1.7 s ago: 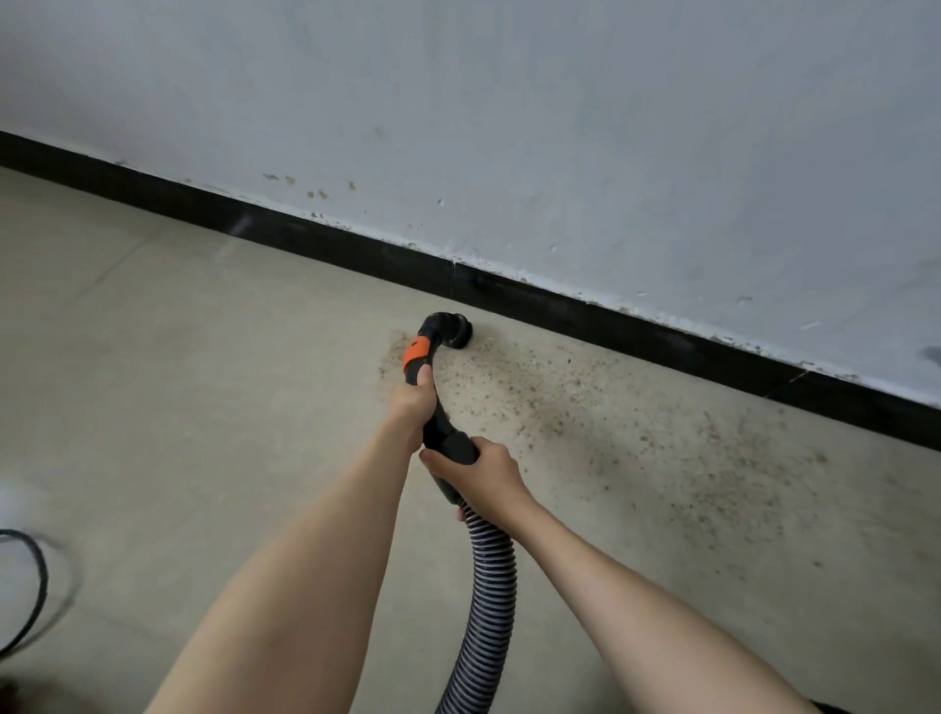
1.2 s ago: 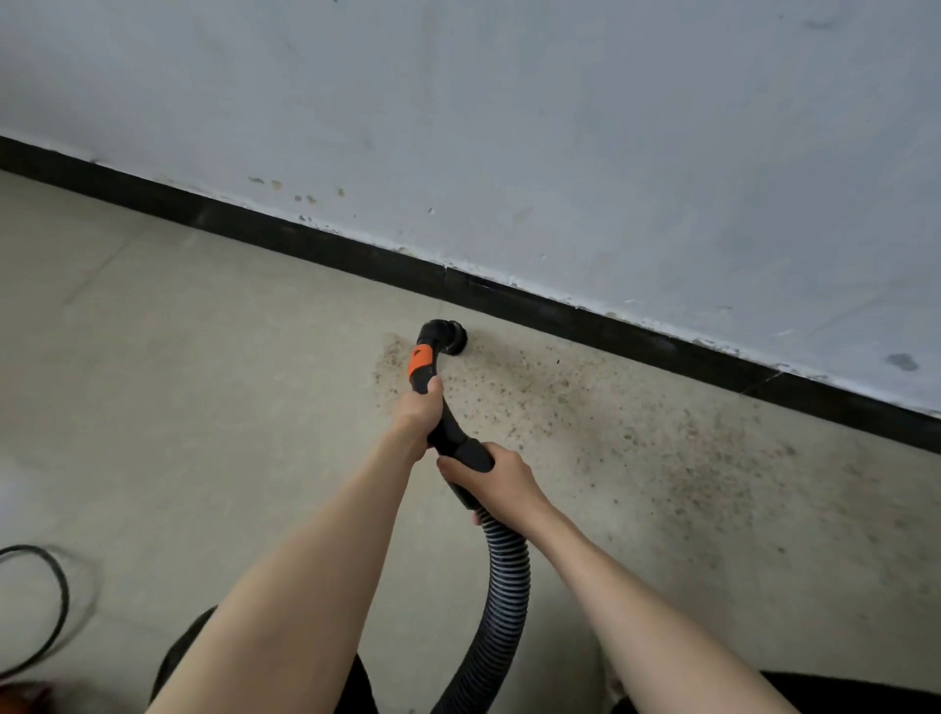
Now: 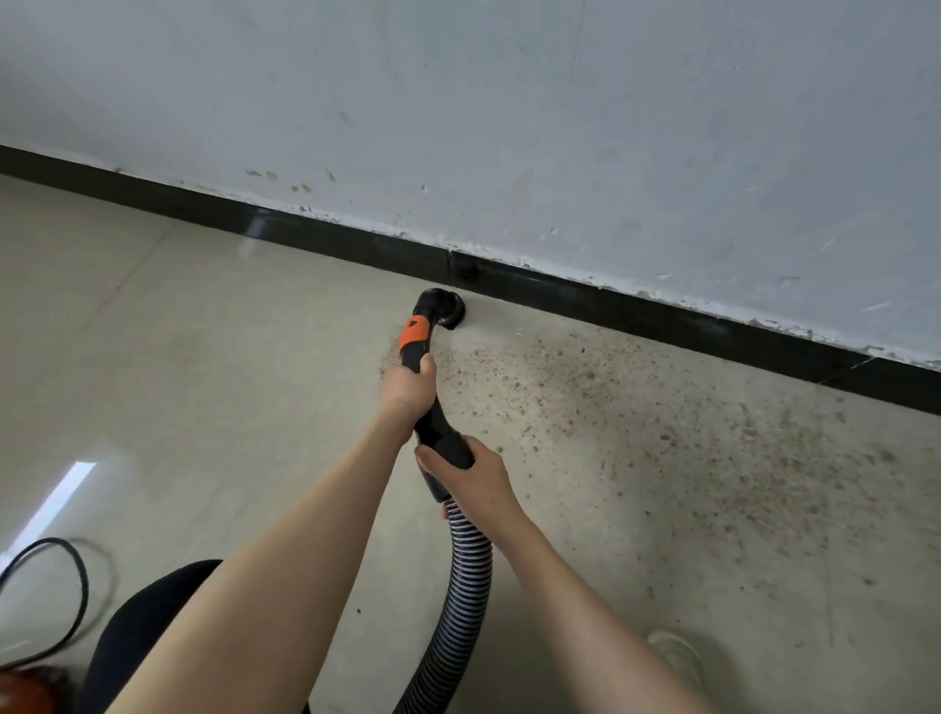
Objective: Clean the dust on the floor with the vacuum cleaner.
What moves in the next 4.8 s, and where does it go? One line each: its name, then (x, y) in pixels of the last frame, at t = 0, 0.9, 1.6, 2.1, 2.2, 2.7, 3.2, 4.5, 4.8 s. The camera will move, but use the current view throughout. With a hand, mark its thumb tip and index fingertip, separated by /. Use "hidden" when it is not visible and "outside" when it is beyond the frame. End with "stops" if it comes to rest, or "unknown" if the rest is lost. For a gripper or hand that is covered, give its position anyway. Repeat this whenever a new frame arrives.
black and orange vacuum handle with brush nozzle and hose: (432, 421) (382, 428) (391, 448) (435, 479) (444, 485) (493, 498) (428, 482) (448, 512) (482, 517)
left hand: (428, 355)/(421, 379) (367, 363)/(372, 394) (377, 387)/(386, 417) (421, 409)/(426, 437) (430, 414)/(438, 444) (488, 426)/(482, 450) (413, 397)/(417, 426) (432, 433)/(440, 460) (469, 438)/(473, 464)
right hand: (416, 451)/(431, 460) (371, 461)/(394, 460) (378, 484)/(408, 491) (425, 519)/(451, 524) (436, 524)/(460, 530) (484, 533)/(499, 551) (415, 511)/(431, 533) (459, 547)/(463, 604) (491, 557)/(488, 614)

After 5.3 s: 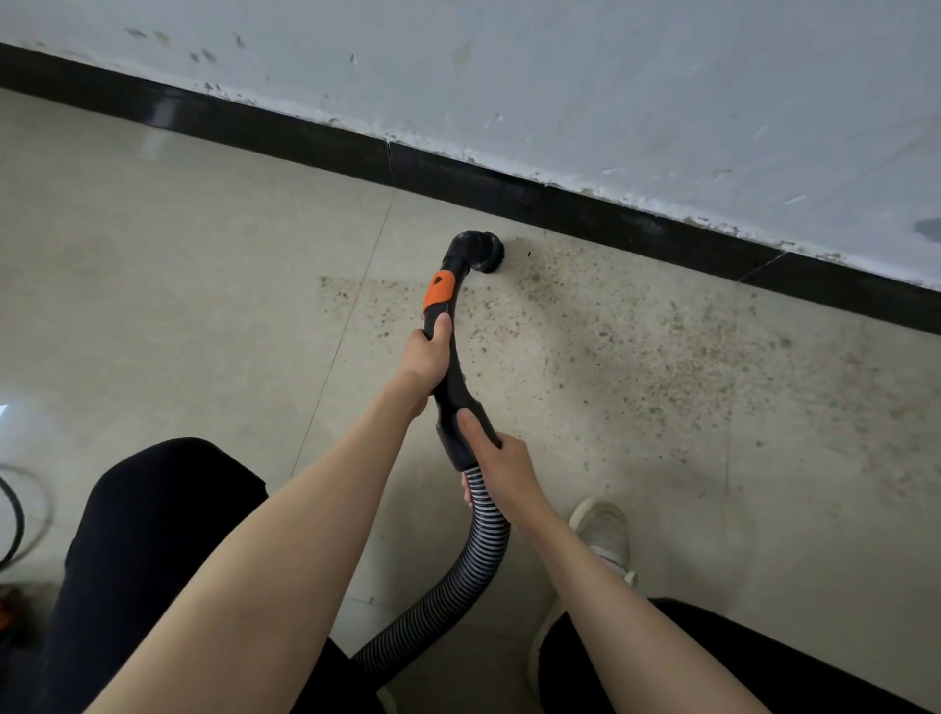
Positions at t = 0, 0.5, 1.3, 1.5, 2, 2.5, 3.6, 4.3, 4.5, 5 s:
black and orange vacuum handle with brush nozzle and hose: (451, 387) (459, 363) (302, 386) (309, 417) (337, 421) (362, 418) (408, 385) (404, 428) (437, 431) (504, 428)
left hand: (445, 316)/(445, 341) (451, 290)/(451, 318) (266, 321)/(285, 347) (275, 355)/(296, 380) (321, 357)/(333, 384) (342, 347)/(341, 376) (380, 325)/(383, 354) (371, 372)/(380, 400) (407, 371)/(409, 397) (484, 361)/(475, 388)
right hand: (458, 415)/(459, 466) (461, 393)/(470, 388) (308, 419)/(329, 404) (312, 448)/(331, 429) (329, 446)/(342, 452) (347, 443)/(365, 457) (413, 408)/(429, 427) (408, 454)/(431, 466) (442, 456)/(457, 472) (507, 451)/(512, 474)

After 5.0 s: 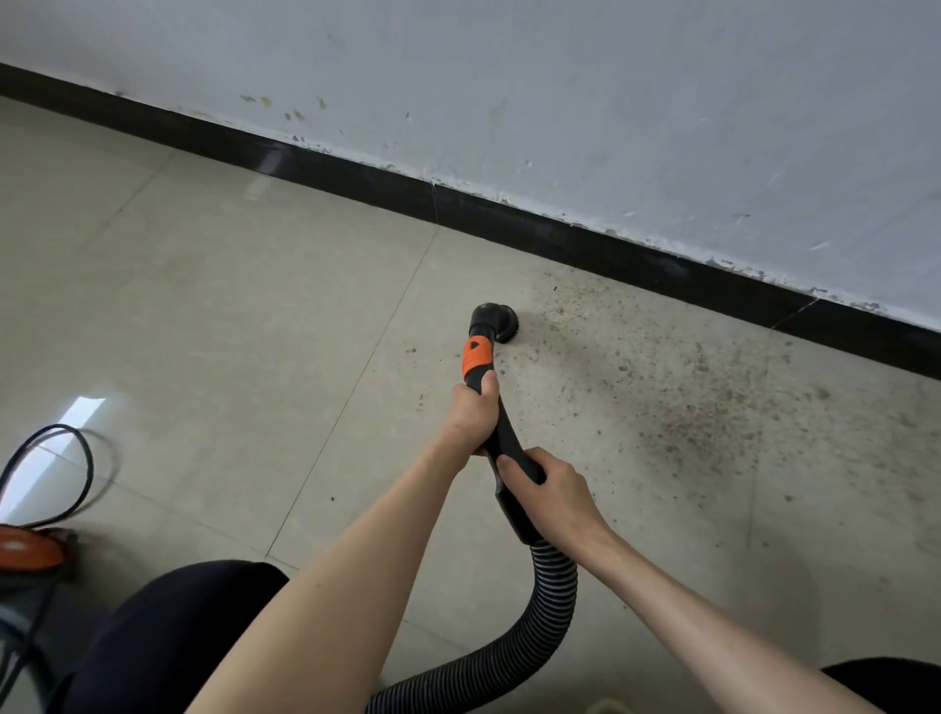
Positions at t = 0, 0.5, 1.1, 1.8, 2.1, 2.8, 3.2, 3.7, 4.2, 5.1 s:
black and orange vacuum handle with brush nozzle and hose: (503, 436) (420, 429) (419, 453) (488, 465) (489, 460) (429, 478) (471, 471) (440, 483) (445, 556) (470, 530)
left hand: (490, 372)/(483, 399) (398, 373)/(401, 400) (396, 394)/(399, 423) (474, 402)/(469, 429) (472, 396)/(468, 422) (405, 430)/(405, 447) (457, 427)/(456, 440) (418, 441)/(418, 459) (418, 519)/(417, 536) (449, 483)/(461, 504)
right hand: (500, 455)/(504, 479) (420, 446)/(435, 467) (418, 472)/(434, 493) (480, 485)/(494, 515) (477, 476)/(491, 506) (434, 506)/(445, 521) (459, 481)/(481, 508) (440, 493)/(459, 521) (449, 571)/(470, 593) (468, 548)/(510, 566)

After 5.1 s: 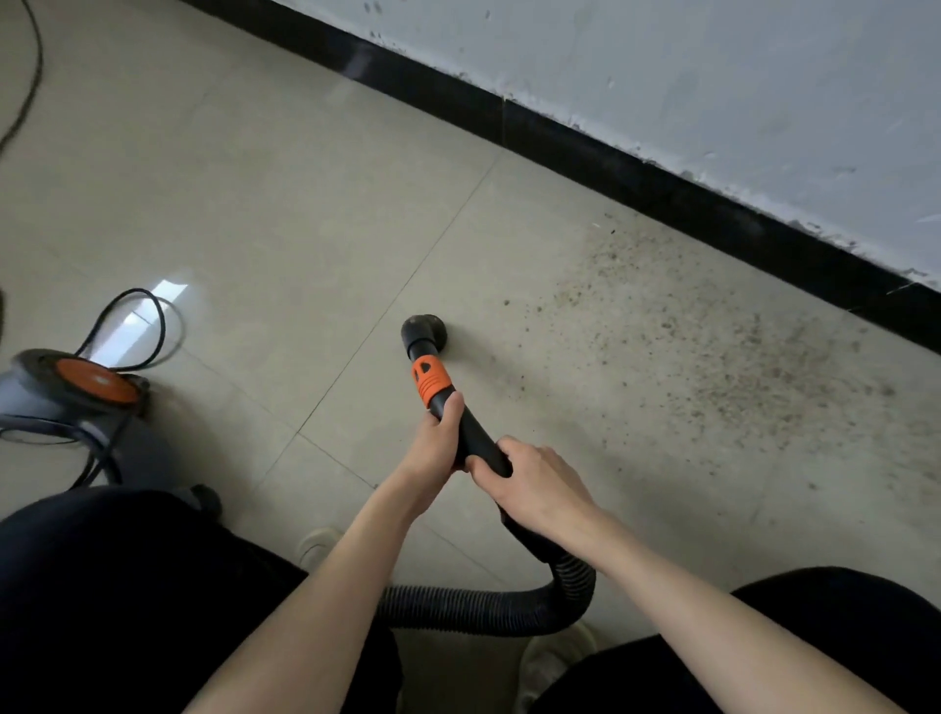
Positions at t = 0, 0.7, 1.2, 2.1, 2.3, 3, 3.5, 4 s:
black and orange vacuum handle with brush nozzle and hose: (473, 439) (504, 394) (489, 383) (534, 307) (544, 308) (613, 326) (685, 371) (729, 401)
left hand: (462, 395)/(470, 417) (496, 340)/(500, 358) (480, 317)/(472, 339) (542, 245)/(534, 271) (550, 241)/(534, 265) (612, 263)/(597, 286) (691, 304)/(665, 323) (743, 334)/(704, 346)
right hand: (468, 452)/(503, 476) (502, 418)/(519, 441) (481, 424)/(510, 417) (542, 338)/(539, 373) (547, 334)/(559, 354) (604, 371)/(632, 363) (680, 423)/(706, 425) (718, 451)/(742, 461)

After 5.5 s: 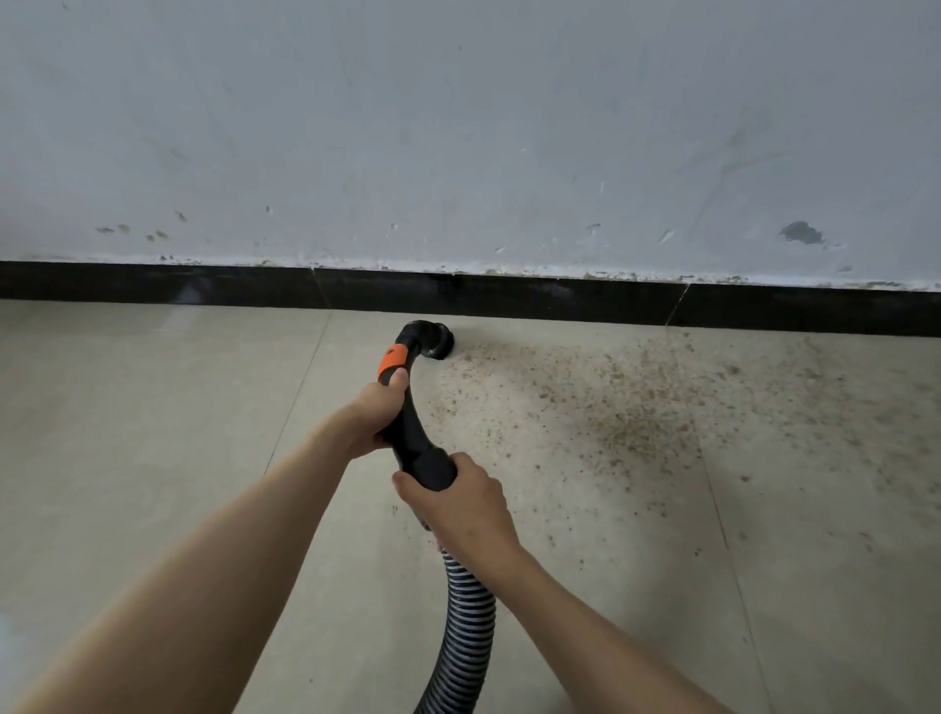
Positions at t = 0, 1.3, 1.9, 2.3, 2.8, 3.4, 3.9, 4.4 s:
black and orange vacuum handle with brush nozzle and hose: (406, 428) (598, 412) (575, 413) (432, 427) (396, 466) (453, 462) (521, 463) (595, 459)
left hand: (404, 371)/(406, 401) (590, 352)/(585, 381) (570, 354)/(565, 382) (424, 369)/(423, 396) (386, 403)/(389, 433) (443, 398)/(446, 426) (506, 398)/(506, 427) (584, 394)/(579, 422)
right hand: (394, 471)/(424, 478) (600, 447)/(619, 467) (574, 449)/(594, 467) (432, 471)/(460, 482) (387, 508)/(420, 532) (451, 502)/(479, 529) (523, 506)/(551, 532) (598, 499)/(624, 527)

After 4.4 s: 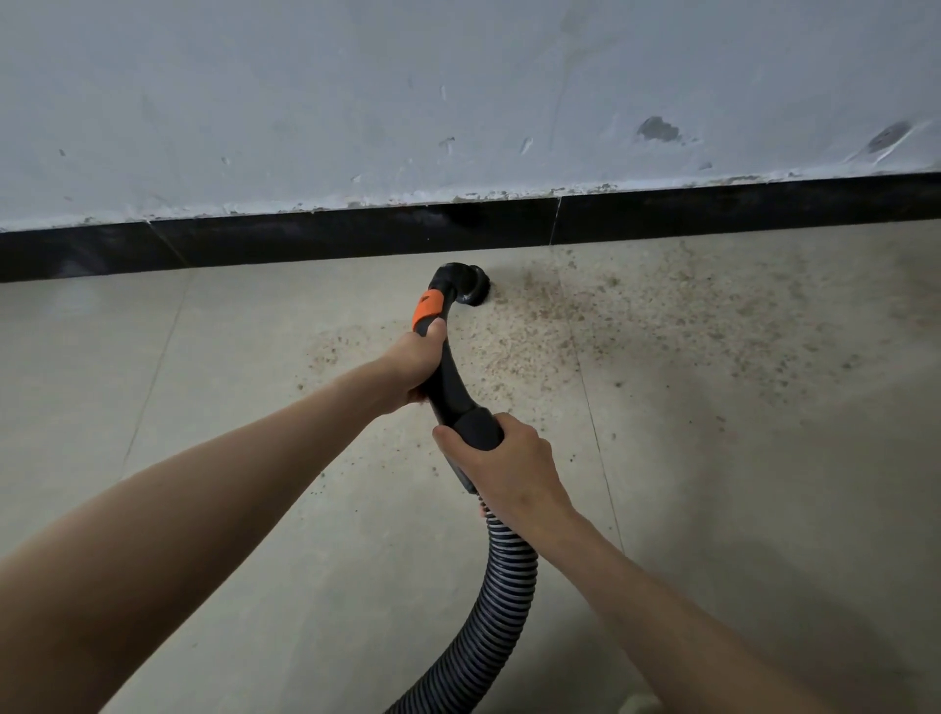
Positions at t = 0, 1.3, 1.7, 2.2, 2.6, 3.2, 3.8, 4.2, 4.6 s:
black and orange vacuum handle with brush nozzle and hose: (447, 386) (231, 437) (249, 472) (313, 460) (377, 443) (463, 418) (344, 401) (230, 474) (239, 509)
left hand: (440, 322)/(443, 352) (225, 377)/(241, 402) (236, 403)/(255, 425) (305, 386)/(318, 414) (373, 368)/(379, 394) (463, 341)/(463, 370) (337, 332)/(342, 360) (206, 396)/(224, 422) (213, 445)/(235, 464)
right hand: (435, 424)/(467, 447) (217, 489)/(264, 496) (227, 528)/(279, 531) (292, 517)/(334, 530) (357, 493)/(395, 517) (450, 459)/(472, 479) (336, 452)/(368, 464) (220, 511)/(264, 527) (211, 544)/(266, 556)

